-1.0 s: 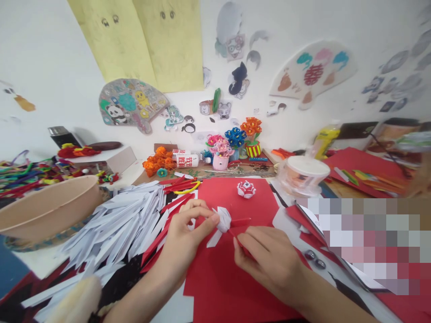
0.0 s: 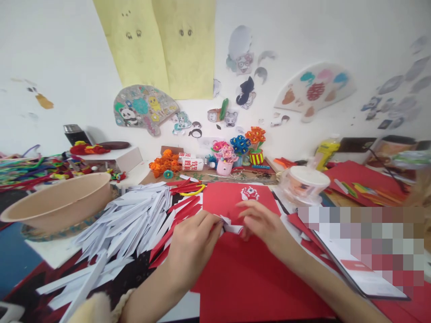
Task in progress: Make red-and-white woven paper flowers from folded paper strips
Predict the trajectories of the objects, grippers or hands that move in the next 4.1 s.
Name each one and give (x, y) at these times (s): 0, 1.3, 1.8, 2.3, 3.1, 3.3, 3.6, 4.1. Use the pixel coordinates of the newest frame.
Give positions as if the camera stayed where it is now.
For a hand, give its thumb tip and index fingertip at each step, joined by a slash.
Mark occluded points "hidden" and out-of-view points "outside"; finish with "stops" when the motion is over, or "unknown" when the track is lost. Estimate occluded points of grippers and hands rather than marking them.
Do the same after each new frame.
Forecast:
partly woven red-and-white paper flower: (227, 225) (237, 219) (242, 228) (236, 218) (233, 217) (235, 227) (258, 233) (228, 216)
left hand: (218, 224)/(220, 228) (226, 238)/(223, 254) (230, 252)/(227, 266) (228, 238)/(223, 251) (230, 229)/(232, 223) (215, 211)/(220, 208) (234, 235)/(240, 227) (223, 228)/(225, 236)
right hand: (241, 221)/(236, 210) (242, 224)/(244, 228) (246, 223)/(248, 231) (248, 214)/(248, 215) (244, 224)/(241, 226) (249, 227)/(245, 225) (249, 233)/(252, 229) (249, 215)/(249, 210)

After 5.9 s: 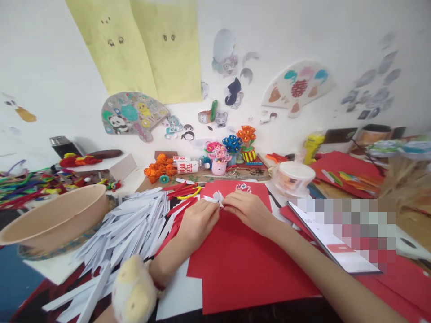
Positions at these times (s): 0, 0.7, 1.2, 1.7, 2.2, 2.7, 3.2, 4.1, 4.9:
partly woven red-and-white paper flower: (219, 199) (219, 199) (220, 201) (221, 208) (221, 207) (218, 206) (217, 210) stops
left hand: (217, 210)/(221, 211) (218, 211)/(222, 211) (221, 215)/(224, 215) (223, 222)/(222, 226) (219, 215)/(220, 220) (220, 209)/(221, 216) (218, 210)/(218, 217) (217, 207)/(216, 215) (220, 210)/(218, 213)
right hand: (225, 207)/(223, 208) (227, 210)/(225, 209) (230, 209)/(224, 209) (232, 216)/(231, 227) (226, 212)/(228, 218) (226, 215)/(230, 219) (227, 216)/(230, 223) (226, 219)/(226, 220) (229, 219)/(231, 225)

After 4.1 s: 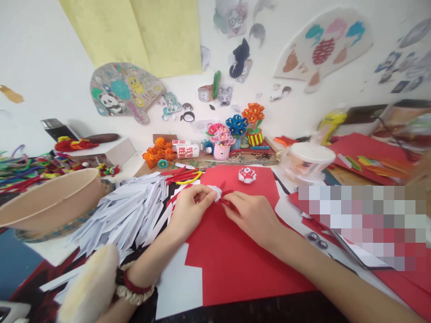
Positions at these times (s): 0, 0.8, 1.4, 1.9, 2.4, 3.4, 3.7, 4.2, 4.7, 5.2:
partly woven red-and-white paper flower: (215, 194) (216, 195) (217, 197) (217, 194) (216, 196) (223, 189) (222, 189) (221, 191) (223, 196) (227, 201)
left hand: (217, 193)/(215, 201) (219, 196)/(217, 200) (215, 195)/(216, 203) (215, 194)/(217, 201) (212, 191)/(214, 198) (217, 193)/(219, 197) (220, 194)/(220, 199) (216, 194)/(217, 202) (222, 202)/(214, 207) (225, 217)/(220, 231)
right hand: (227, 205)/(226, 206) (229, 206)/(232, 213) (227, 209)/(229, 214) (228, 208)/(230, 214) (229, 213)/(233, 222) (228, 190)/(226, 189) (228, 191)/(227, 191) (227, 191)/(227, 188) (224, 200)/(232, 202) (232, 200)/(236, 202)

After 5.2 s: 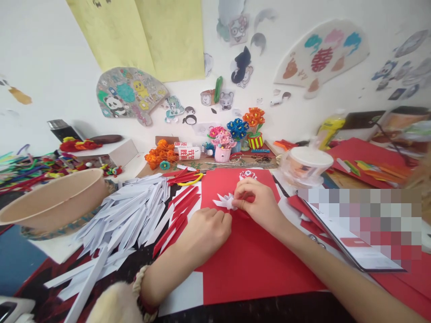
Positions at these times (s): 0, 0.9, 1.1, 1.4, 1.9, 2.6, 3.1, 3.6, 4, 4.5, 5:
partly woven red-and-white paper flower: (228, 202) (230, 198) (232, 200) (224, 196) (228, 192) (226, 194) (225, 194) (224, 195) (224, 195) (225, 196) (231, 201)
left hand: (226, 218)/(221, 232) (215, 208)/(219, 205) (215, 207)/(216, 211) (211, 208)/(214, 211) (221, 204)/(225, 201) (220, 207)/(225, 203) (220, 208)/(225, 204) (219, 208)/(224, 206) (218, 208)/(224, 205) (223, 211)/(225, 212) (221, 209)/(220, 213)
right hand: (233, 202)/(237, 203) (237, 192)/(237, 195) (242, 183)/(242, 184) (230, 201)/(228, 204) (231, 200)/(225, 200) (233, 202)/(222, 202) (232, 203)/(222, 203) (230, 204)/(220, 202) (230, 204)/(220, 202) (233, 205)/(225, 206) (242, 213)/(236, 218)

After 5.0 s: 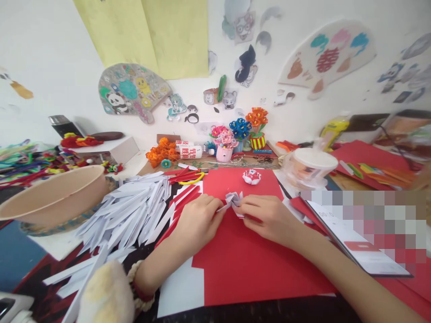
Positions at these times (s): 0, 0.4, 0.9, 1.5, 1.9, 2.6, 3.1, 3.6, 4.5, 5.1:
partly woven red-and-white paper flower: (233, 201) (232, 201) (232, 199) (229, 196) (229, 196) (230, 195) (229, 197) (225, 195) (226, 196) (231, 199)
left hand: (222, 209)/(221, 213) (216, 205)/(219, 208) (218, 204)/(217, 203) (228, 207)/(228, 208) stops
right hand: (244, 214)/(237, 219) (246, 212)/(238, 221) (245, 211)/(235, 216) (242, 209)/(233, 206) (241, 209)/(235, 208) (243, 208)/(238, 220) (240, 211)/(238, 219) (239, 209)/(233, 214) (242, 207)/(233, 214) (238, 205)/(236, 213)

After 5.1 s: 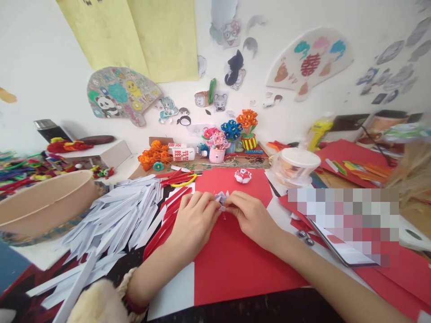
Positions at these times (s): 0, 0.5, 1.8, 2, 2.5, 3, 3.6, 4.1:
partly woven red-and-white paper flower: (222, 200) (222, 203) (218, 203) (219, 202) (215, 210) (213, 205) (217, 202) (220, 203)
left hand: (219, 209)/(219, 210) (217, 207)/(217, 211) (217, 205)/(217, 210) (216, 204)/(217, 210) (210, 200)/(210, 208) (207, 201)/(211, 211) (207, 206)/(219, 213) (214, 200)/(218, 205)
right hand: (229, 206)/(227, 213) (225, 208)/(227, 217) (229, 209)/(227, 216) (228, 214)/(228, 223) (227, 223)/(224, 230) (232, 199)/(227, 194) (225, 208)/(220, 200) (226, 206)/(220, 198)

